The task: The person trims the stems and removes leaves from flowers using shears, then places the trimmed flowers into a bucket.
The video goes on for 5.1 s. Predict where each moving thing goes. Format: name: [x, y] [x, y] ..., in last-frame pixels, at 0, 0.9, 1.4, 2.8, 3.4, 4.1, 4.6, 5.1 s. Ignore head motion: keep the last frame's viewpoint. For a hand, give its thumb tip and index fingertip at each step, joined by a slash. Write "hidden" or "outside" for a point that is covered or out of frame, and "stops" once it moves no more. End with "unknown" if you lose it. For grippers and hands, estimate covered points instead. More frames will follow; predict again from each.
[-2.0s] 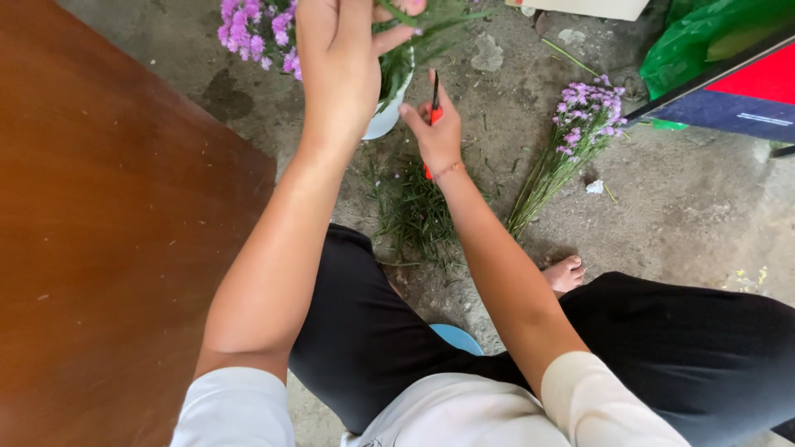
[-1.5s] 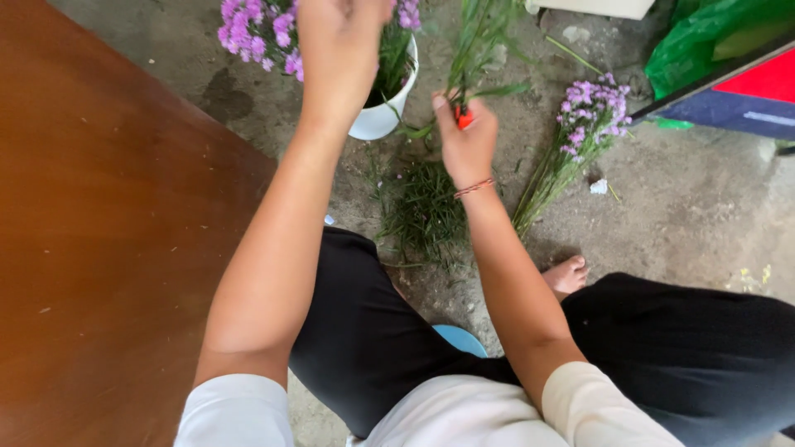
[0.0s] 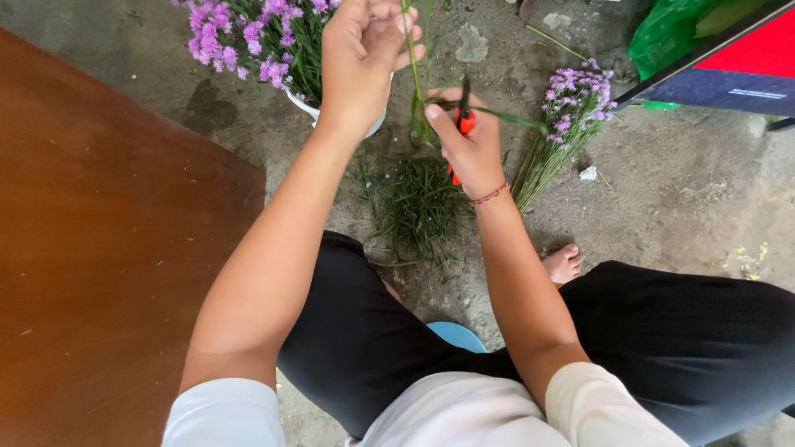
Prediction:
red and black cutter: [462, 128] [461, 134] [456, 149] [485, 83] [492, 86] [473, 114] [496, 110] [510, 81]
purple flower stem: [410, 43] [419, 65] [424, 70] [435, 53] [446, 31] [435, 32] [436, 30] [453, 25]
left hand: [407, 22]/[405, 22] [417, 45]/[422, 20] [423, 55]/[427, 37] [437, 53]/[438, 25] [444, 46]/outside [439, 38]/[432, 17] [454, 61]/[456, 38] [460, 68]/[464, 46]
right hand: [430, 107]/[428, 108] [425, 123]/[421, 129] [428, 140]/[430, 149] [447, 61]/[459, 79] [452, 62]/[452, 62] [439, 98]/[443, 101] [455, 89]/[467, 84] [469, 46]/[485, 23]

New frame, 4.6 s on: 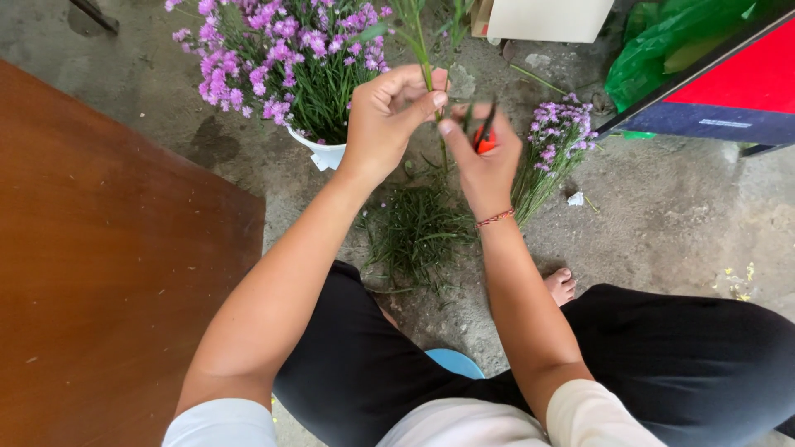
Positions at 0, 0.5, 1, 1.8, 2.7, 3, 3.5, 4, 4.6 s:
red and black cutter: [484, 140] [495, 115] [487, 123] [504, 94] [500, 103] [483, 124] [536, 74] [514, 75] [518, 85]
purple flower stem: [427, 72] [442, 67] [439, 70] [439, 72] [439, 78] [438, 82] [446, 77] [456, 69] [450, 62]
left hand: [444, 99]/[445, 79] [450, 105]/[453, 86] [452, 105]/[449, 85] [443, 103]/[450, 84] [450, 115]/[456, 102] [446, 110]/[453, 97] [450, 122]/[461, 102] [456, 122]/[467, 98] [451, 113]/[451, 97]
right hand: [446, 122]/[456, 118] [456, 86]/[470, 66] [449, 97]/[457, 105] [471, 62]/[465, 66] [475, 97]/[465, 94] [464, 101]/[453, 93] [518, 27]/[518, 37] [473, 60]/[472, 70] [485, 57]/[491, 58]

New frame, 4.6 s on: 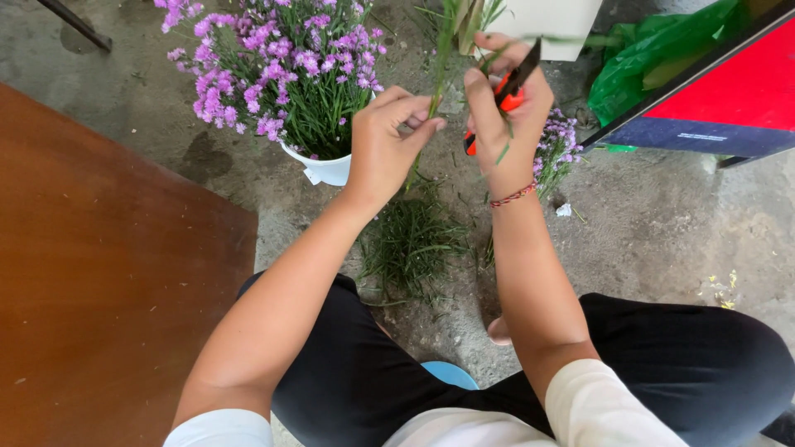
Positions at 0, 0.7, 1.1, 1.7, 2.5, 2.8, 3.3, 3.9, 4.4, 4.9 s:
red and black cutter: [506, 96] [465, 103] [486, 116] [435, 267] [545, 78] [503, 105] [517, 99] [561, 64] [538, 87] [490, 107]
purple flower stem: [441, 75] [437, 68] [425, 80] [360, 46] [470, 87] [448, 93] [467, 88] [480, 100] [476, 100] [441, 110]
left hand: [443, 123]/[442, 108] [435, 121]/[434, 121] [441, 109]/[433, 101] [373, 76]/[378, 74] [466, 158]/[467, 145] [463, 143]/[460, 127] [481, 145]/[478, 129] [477, 154]/[483, 144] [479, 163]/[485, 157] [440, 141]/[453, 132]
right hand: [474, 69]/[480, 70] [434, 83]/[447, 110] [454, 94]/[463, 97] [412, 282]/[444, 277] [499, 57]/[524, 68] [467, 102]/[467, 106] [484, 92]/[491, 93] [523, 57]/[522, 53] [500, 87]/[519, 91] [475, 118]/[484, 121]

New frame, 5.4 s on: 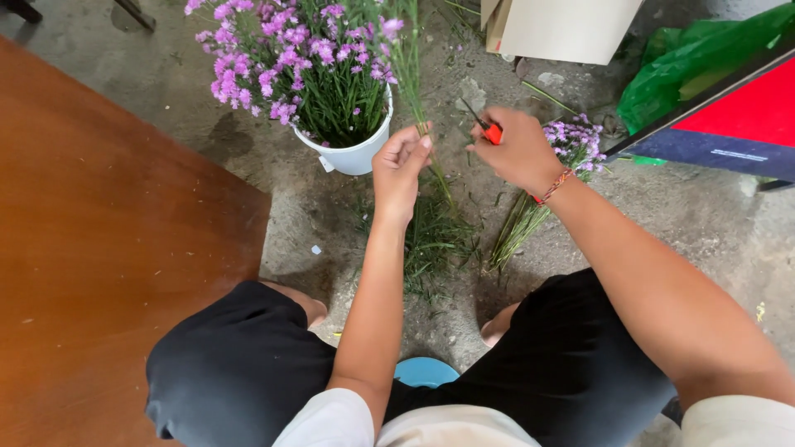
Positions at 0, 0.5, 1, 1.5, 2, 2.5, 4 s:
red and black cutter: [491, 133] [511, 117] [495, 121] [521, 108] [536, 108] [539, 105] [559, 96]
purple flower stem: [415, 99] [418, 106] [461, 101] [453, 108] [477, 109] [479, 110] [488, 117]
left hand: [428, 138]/[427, 128] [443, 145]/[437, 145] [468, 156]/[463, 144] [453, 155]/[451, 145] [473, 167]/[470, 156] [477, 172]/[476, 162] [473, 173]/[471, 167]
right hand: [476, 146]/[474, 138] [468, 111]/[473, 105] [457, 122]/[465, 116] [485, 96]/[497, 101] [501, 90]/[506, 102] [500, 85]/[513, 102] [531, 71]/[522, 73]

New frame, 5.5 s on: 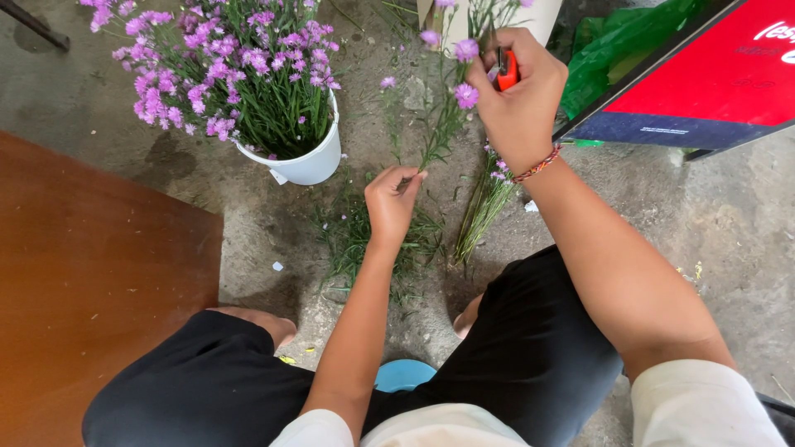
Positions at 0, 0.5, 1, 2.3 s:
red and black cutter: [506, 71] [486, 76] [461, 111] [457, 102]
purple flower stem: [442, 122] [433, 123] [367, 106] [417, 117]
left hand: [424, 176]/[422, 172] [421, 172]/[419, 168] [384, 151]/[380, 152] [426, 167]/[423, 164]
right hand: [476, 63]/[484, 61] [453, 73]/[484, 93] [421, 117]/[440, 120] [427, 91]/[432, 98]

